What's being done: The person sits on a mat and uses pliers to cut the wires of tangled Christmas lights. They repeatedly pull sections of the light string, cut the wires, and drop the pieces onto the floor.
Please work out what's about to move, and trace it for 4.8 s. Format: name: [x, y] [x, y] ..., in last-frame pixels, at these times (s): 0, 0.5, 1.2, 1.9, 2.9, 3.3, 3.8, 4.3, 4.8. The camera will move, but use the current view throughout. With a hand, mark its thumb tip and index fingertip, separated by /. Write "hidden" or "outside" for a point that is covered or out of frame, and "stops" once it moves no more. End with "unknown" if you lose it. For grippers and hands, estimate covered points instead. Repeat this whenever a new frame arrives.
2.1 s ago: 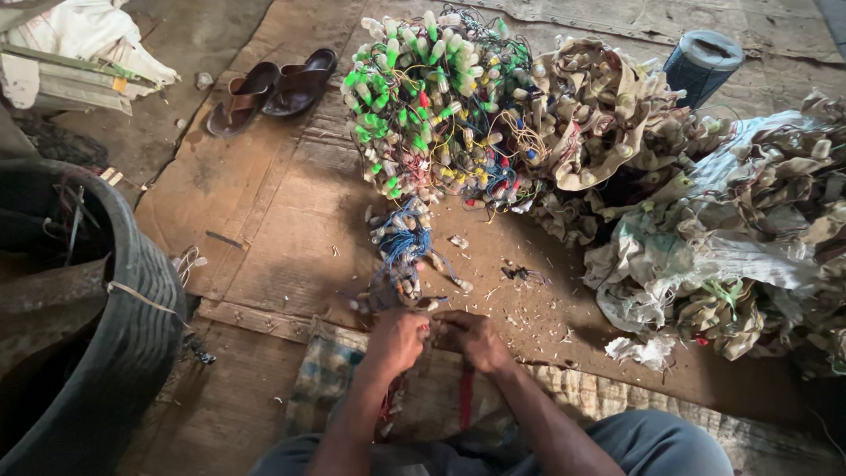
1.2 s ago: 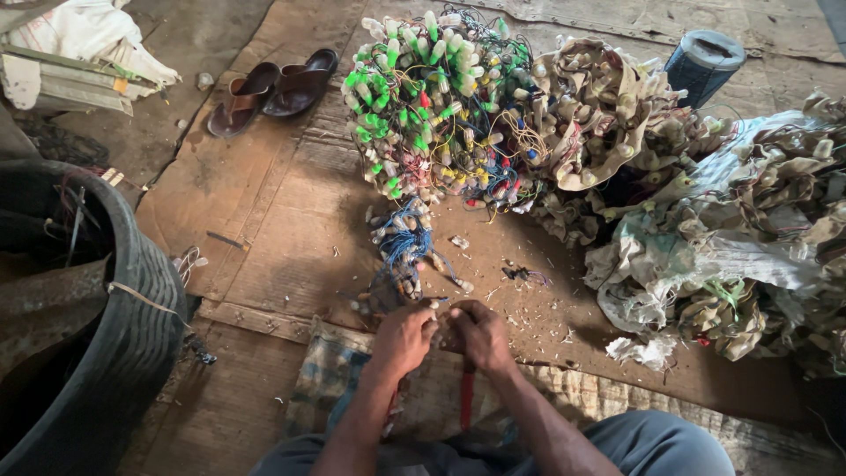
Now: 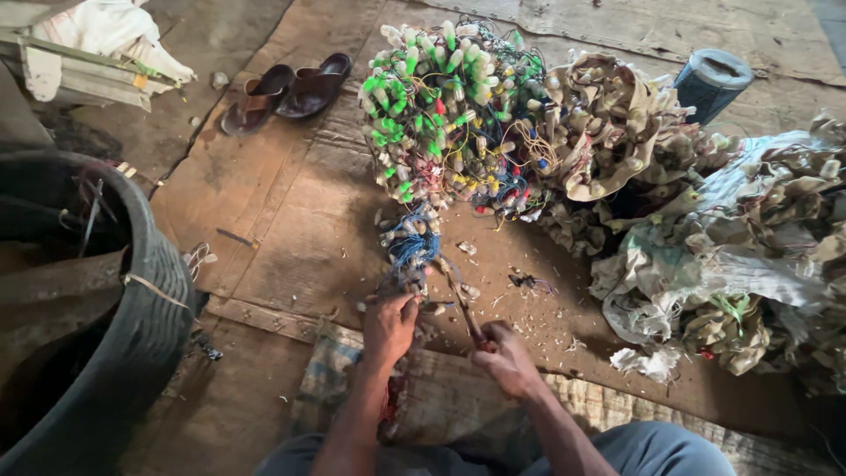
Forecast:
red-handled pliers: [475, 331] [450, 356] [452, 351] [450, 346] [422, 370] [434, 364] [440, 355] [437, 354] [455, 366]
red-wired string light bundle: [394, 390] [384, 392] [384, 392] [397, 396] [376, 386] [369, 361] [368, 368] [362, 389] [357, 384]
left hand: [415, 300]/[418, 298] [410, 306]/[406, 305] [414, 311]/[410, 305] [424, 324]/[421, 321] [378, 289]/[371, 303] [358, 282]/[360, 300] [377, 296]/[367, 295] [372, 332]/[371, 318] [391, 331]/[391, 313]
right hand: [470, 359]/[475, 341] [457, 361]/[458, 364] [442, 369]/[450, 353] [440, 352]/[453, 355] [417, 379]/[426, 379] [422, 384]/[432, 394] [431, 369]/[431, 372] [429, 369]/[429, 371] [465, 385]/[449, 368]

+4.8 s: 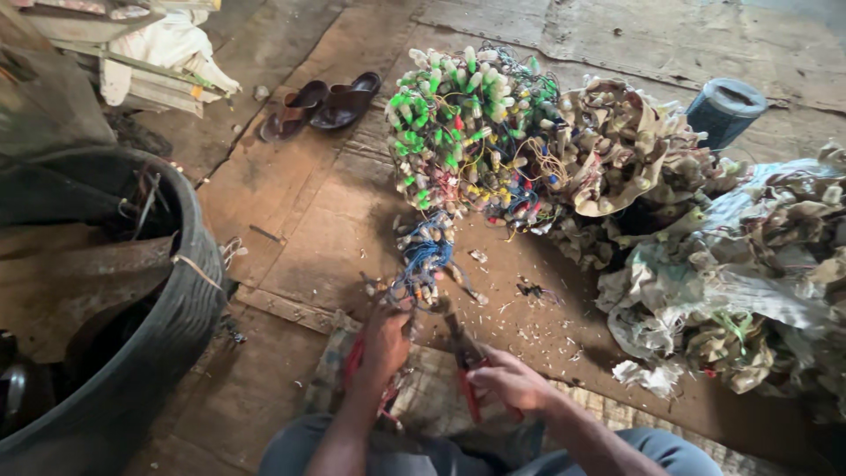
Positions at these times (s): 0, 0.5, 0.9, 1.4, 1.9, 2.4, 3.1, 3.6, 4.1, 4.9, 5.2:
red-handled pliers: [468, 360] [461, 367] [457, 358] [453, 356] [451, 352] [454, 346] [457, 347] [457, 347] [466, 348] [465, 328] [459, 338]
red-wired string light bundle: [375, 370] [365, 368] [365, 360] [366, 357] [369, 359] [366, 357] [367, 357] [366, 355] [363, 359] [384, 369] [387, 367]
left hand: [410, 324]/[411, 307] [410, 319]/[413, 310] [415, 314]/[415, 308] [417, 312]/[417, 304] [415, 310]/[416, 300] [418, 309]/[421, 300] [420, 309]/[419, 306] [419, 311]/[422, 296] [416, 325]/[419, 318] [400, 307]/[402, 292] [416, 315]/[411, 308]
right hand: [476, 379]/[462, 363] [460, 383]/[455, 343] [462, 374]/[448, 334] [455, 371]/[451, 340] [451, 369]/[451, 357] [457, 361]/[455, 321] [461, 359]/[453, 326] [454, 354]/[456, 328] [468, 345]/[474, 340] [464, 342]/[467, 350] [459, 350]/[455, 341]

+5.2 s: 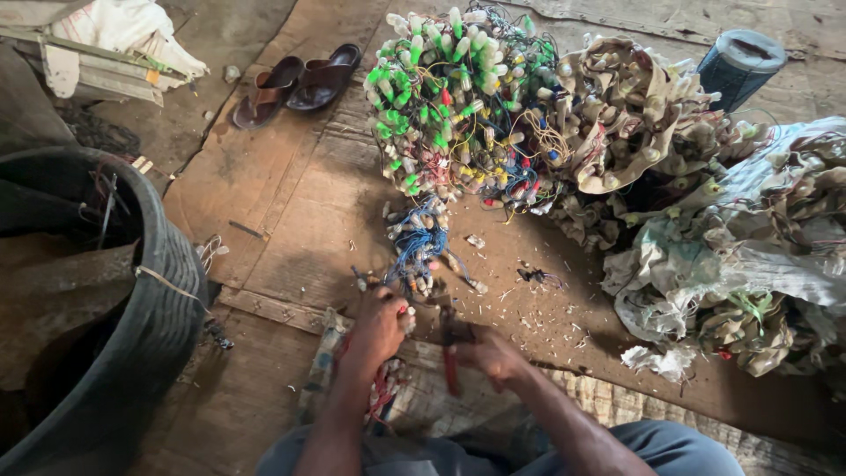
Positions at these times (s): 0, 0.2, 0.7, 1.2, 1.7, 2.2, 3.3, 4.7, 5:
red-handled pliers: [457, 340] [465, 322] [469, 314] [475, 314] [484, 308] [479, 313] [450, 347] [462, 340] [462, 337]
red-wired string light bundle: [382, 374] [366, 366] [364, 354] [367, 356] [366, 361] [365, 363] [364, 365] [384, 378] [371, 370]
left hand: [411, 317]/[405, 310] [427, 324]/[422, 315] [430, 342]/[441, 310] [436, 334]/[441, 313] [432, 329]/[433, 320] [429, 312]/[425, 313] [420, 310]/[415, 305] [402, 303]/[403, 289] [413, 322]/[411, 309]
right hand: [457, 353]/[453, 342] [448, 338]/[446, 324] [447, 332]/[456, 313] [455, 331]/[458, 318] [464, 325]/[467, 316] [470, 324]/[468, 321] [446, 358]/[456, 342] [454, 344]/[453, 343] [453, 344]/[454, 349]

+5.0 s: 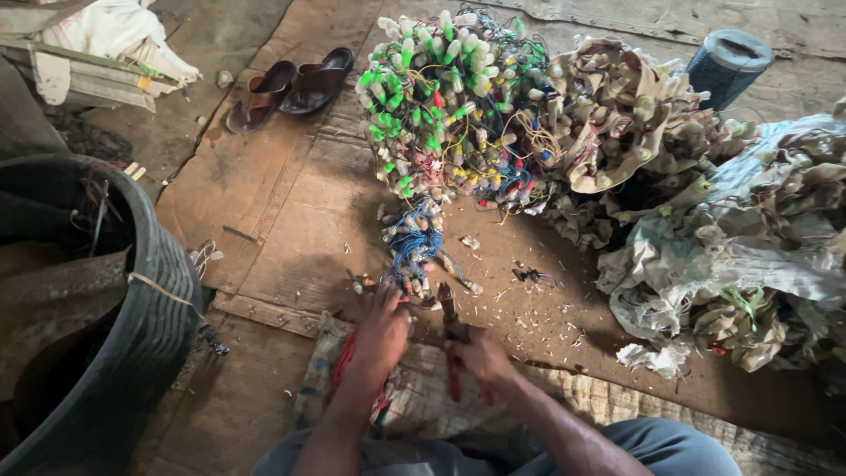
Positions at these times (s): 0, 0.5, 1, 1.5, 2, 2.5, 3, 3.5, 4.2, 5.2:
red-wired string light bundle: [366, 370] [357, 362] [357, 362] [357, 368] [372, 377] [379, 378] [372, 377] [379, 377] stops
left hand: [407, 322]/[405, 309] [430, 342]/[431, 334] [435, 341]/[435, 332] [405, 321]/[405, 304] [401, 323]/[409, 291] [400, 306]/[398, 299] [415, 311]/[407, 298] [400, 312]/[381, 282] [396, 298]/[392, 290] [392, 307]/[399, 289]
right hand: [447, 343]/[449, 348] [444, 336]/[448, 342] [446, 335]/[449, 347] [452, 335]/[448, 335] [450, 336]/[447, 332] [447, 340]/[448, 336] [450, 334]/[447, 327] [448, 339]/[442, 325] [447, 349]/[437, 339] [457, 355]/[454, 347]

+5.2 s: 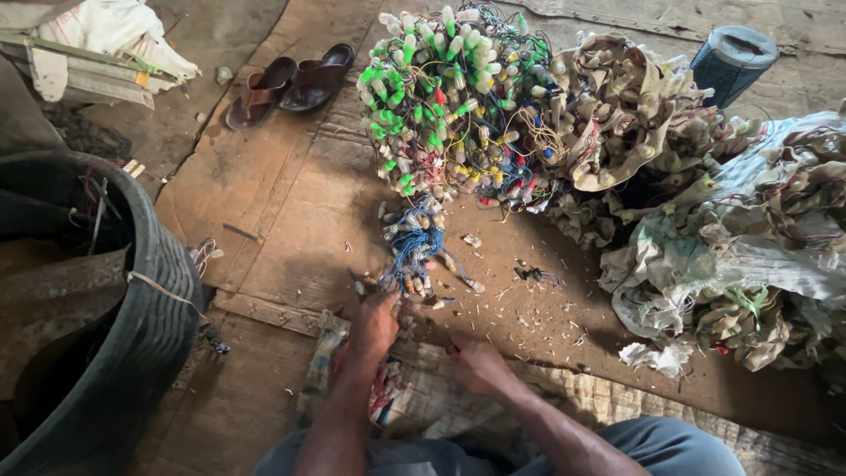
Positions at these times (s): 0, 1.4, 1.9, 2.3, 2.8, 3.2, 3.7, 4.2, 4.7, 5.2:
left hand: [392, 308]/[399, 290] [392, 300]/[388, 282] [395, 311]/[403, 303] [394, 315]/[402, 305] [394, 330]/[399, 320] [398, 318]/[403, 301] [401, 314]/[404, 307] [398, 327]/[392, 328] [393, 322]/[401, 318] [397, 306]/[401, 296]
right hand: [457, 356]/[454, 348] [441, 336]/[458, 360] [446, 353]/[454, 358] [445, 349]/[452, 360] [449, 348]/[457, 353] [450, 352]/[457, 352] [457, 363]/[458, 344] [459, 355]/[462, 343] [458, 361]/[458, 326] [442, 366]/[448, 356]

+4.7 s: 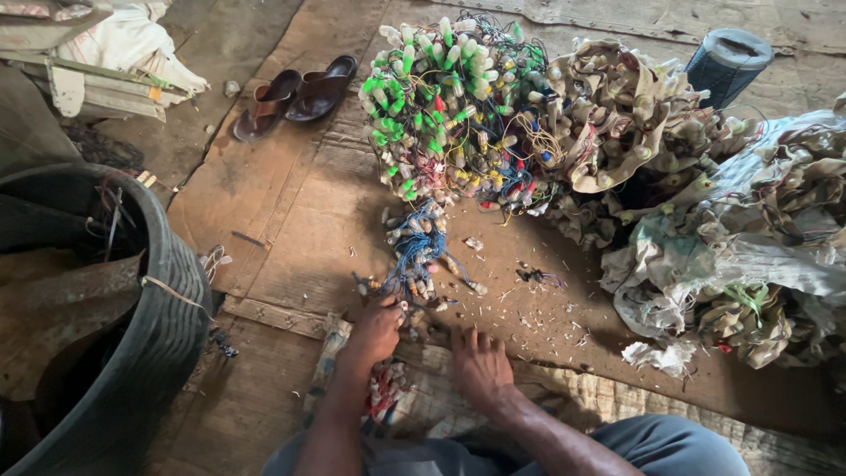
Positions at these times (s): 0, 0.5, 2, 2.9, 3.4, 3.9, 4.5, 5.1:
red-handled pliers: [451, 344] [443, 347] [449, 345] [464, 328] [451, 366] [454, 351] [493, 333] [512, 362]
red-wired string light bundle: [385, 385] [384, 386] [384, 387] [377, 382] [358, 364] [381, 336] [383, 328] [421, 323]
left hand: [395, 324]/[403, 320] [399, 307]/[403, 298] [398, 316]/[403, 305] [408, 326]/[416, 313] [410, 306]/[406, 280] [366, 280]/[366, 276] [446, 283]/[443, 281] [483, 300]/[483, 295]
right hand: [460, 361]/[460, 327] [445, 366]/[450, 357] [448, 356]/[460, 345] [459, 337]/[463, 350] [457, 378]/[458, 382] [456, 361]/[465, 366] [490, 345]/[479, 330] [513, 386]/[507, 340]

